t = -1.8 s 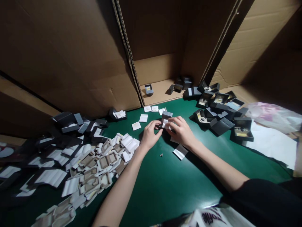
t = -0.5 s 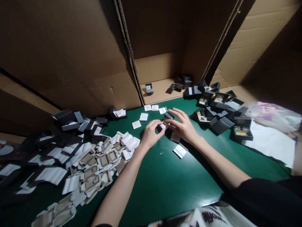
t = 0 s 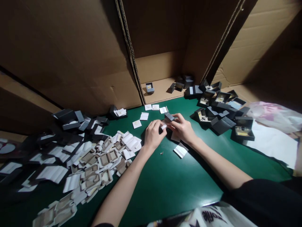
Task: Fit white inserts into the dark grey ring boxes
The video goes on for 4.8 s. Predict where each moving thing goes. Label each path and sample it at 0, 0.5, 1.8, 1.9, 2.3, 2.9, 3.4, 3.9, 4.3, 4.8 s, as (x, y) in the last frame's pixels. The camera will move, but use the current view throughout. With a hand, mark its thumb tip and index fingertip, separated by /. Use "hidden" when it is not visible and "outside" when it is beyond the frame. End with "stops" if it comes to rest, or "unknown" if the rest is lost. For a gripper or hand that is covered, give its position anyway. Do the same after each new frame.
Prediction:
dark grey ring box: (168, 122) (167, 122) (163, 118) stops
left hand: (163, 129)/(163, 128) (161, 129)/(163, 129) (167, 132)/(171, 125) (168, 132)/(170, 125) (168, 133)/(170, 125) (167, 134)/(170, 124) (170, 134)/(170, 124) unknown
right hand: (170, 124)/(168, 125) (167, 127)/(167, 128) (174, 123)/(166, 120) (174, 123)/(166, 120) (174, 123)/(166, 121) (177, 121)/(170, 119) (159, 141)/(157, 140) unknown

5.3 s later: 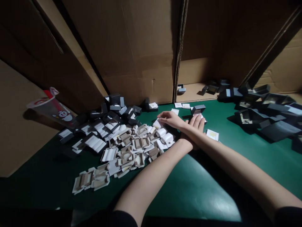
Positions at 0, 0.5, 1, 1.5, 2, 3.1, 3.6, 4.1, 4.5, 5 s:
dark grey ring box: (198, 113) (199, 113) (199, 112) (202, 113) (204, 113) (202, 124) (207, 126) stops
white ring cushion insert: (200, 117) (201, 117) (201, 117) (204, 118) (206, 118) (203, 123) (209, 126) stops
white square lid insert: (178, 105) hidden hidden hidden hidden (202, 118) (202, 120) (203, 119) (204, 118) (204, 116)
left hand: (204, 133)/(203, 119) (204, 133)/(203, 119) (203, 133)/(203, 118) (204, 132)/(205, 120) (205, 132)/(208, 126) (200, 121)/(198, 113) (205, 124)/(202, 116) stops
right hand: (159, 119)/(158, 118) (172, 112)/(168, 110) (173, 110)/(172, 110) (181, 121)/(184, 111) (179, 117)/(172, 115) (213, 117)/(210, 114) (212, 120)/(207, 117) (211, 121)/(204, 118) (215, 117)/(216, 115) (214, 117)/(212, 113)

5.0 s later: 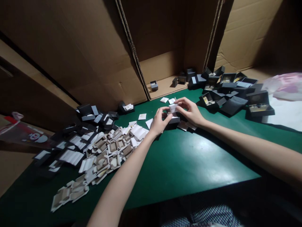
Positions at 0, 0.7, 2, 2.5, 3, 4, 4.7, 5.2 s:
dark grey ring box: (173, 117) (174, 122) (103, 104) (48, 125) hidden hidden hidden hidden
white ring cushion insert: (174, 116) (175, 122) (107, 105) hidden hidden hidden hidden hidden
white square lid insert: (173, 108) (171, 116) (100, 101) hidden hidden hidden hidden hidden
left hand: (171, 115)/(169, 109) (168, 114)/(167, 113) (96, 101)/(93, 98) (68, 119)/(57, 111) unknown
right hand: (177, 108)/(174, 105) (173, 113)/(172, 108) (174, 111)/(173, 113) (172, 113)/(174, 117) (174, 109)/(174, 113) (174, 120)/(168, 120) (165, 133)/(162, 132) unknown

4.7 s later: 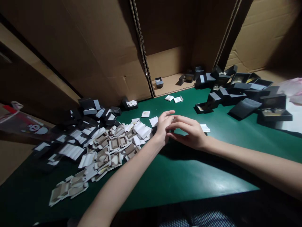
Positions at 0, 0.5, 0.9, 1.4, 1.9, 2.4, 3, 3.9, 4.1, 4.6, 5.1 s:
dark grey ring box: (206, 106) (206, 106) (206, 106) (194, 103) (155, 107) (155, 107) (155, 107) (170, 114) stops
white ring cushion insert: (204, 128) (204, 128) (204, 128) (202, 129) (200, 130) (174, 114) (181, 105) (184, 100) (180, 103) (178, 110) (176, 108)
white square insert with glue spot: (189, 129) (189, 129) (183, 135) (176, 142) (174, 142) (172, 137) (173, 141) stops
left hand: (176, 117)/(174, 113) (173, 117)/(171, 110) (192, 135)/(199, 125) (175, 154)/(183, 145) (169, 147)/(177, 138) (167, 138)/(171, 137) (161, 119)/(163, 107) (170, 110)/(170, 104) (173, 110)/(172, 105) (173, 107)/(173, 107) (175, 108)/(174, 110)

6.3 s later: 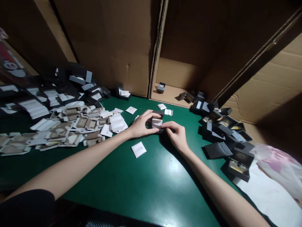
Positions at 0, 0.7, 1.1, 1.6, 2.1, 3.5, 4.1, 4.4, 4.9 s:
white square lid insert: (131, 110) (131, 110) (131, 110) (131, 110) (131, 110) (131, 110) (131, 110) (151, 117) (146, 119)
white square lid insert: (136, 118) (136, 118) (136, 118) (136, 118) (136, 118) (136, 118) (136, 118) (143, 126) (143, 126)
left hand: (158, 130)/(161, 118) (159, 132)/(163, 120) (158, 132)/(164, 121) (156, 125)/(159, 124) (154, 125)/(157, 123) (148, 121)/(151, 122) (139, 112)/(143, 106) (141, 121)/(150, 116) (141, 121)/(145, 121)
right hand: (167, 128)/(161, 128) (163, 130)/(156, 128) (163, 131)/(156, 127) (165, 133)/(156, 128) (163, 132)/(158, 128) (166, 135)/(157, 128) stops

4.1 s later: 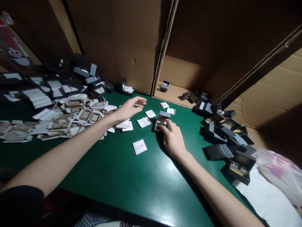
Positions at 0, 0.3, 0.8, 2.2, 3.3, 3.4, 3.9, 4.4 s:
dark grey ring box: (162, 122) (162, 122) (162, 122) (162, 123) (165, 132) (165, 132) (164, 130) (162, 126)
white ring cushion insert: (161, 124) (161, 124) (161, 124) (159, 125) (164, 134) (163, 133) (162, 132) (161, 127)
white square lid insert: (151, 114) (152, 115) (147, 117) (165, 129) (168, 127) (167, 128) (165, 126) (161, 121)
left hand: (142, 109)/(146, 103) (143, 118)/(152, 114) (143, 118)/(146, 118) (159, 137)/(164, 111) (162, 145)/(166, 119) (162, 144)/(166, 119) (162, 142)/(165, 117) (163, 136)/(162, 113)
right hand: (168, 133)/(159, 127) (167, 133)/(159, 127) (166, 133)/(157, 128) (168, 127)/(165, 125) (170, 126)/(167, 123) (173, 126)/(170, 123) (172, 127)/(172, 128) (172, 131)/(163, 123)

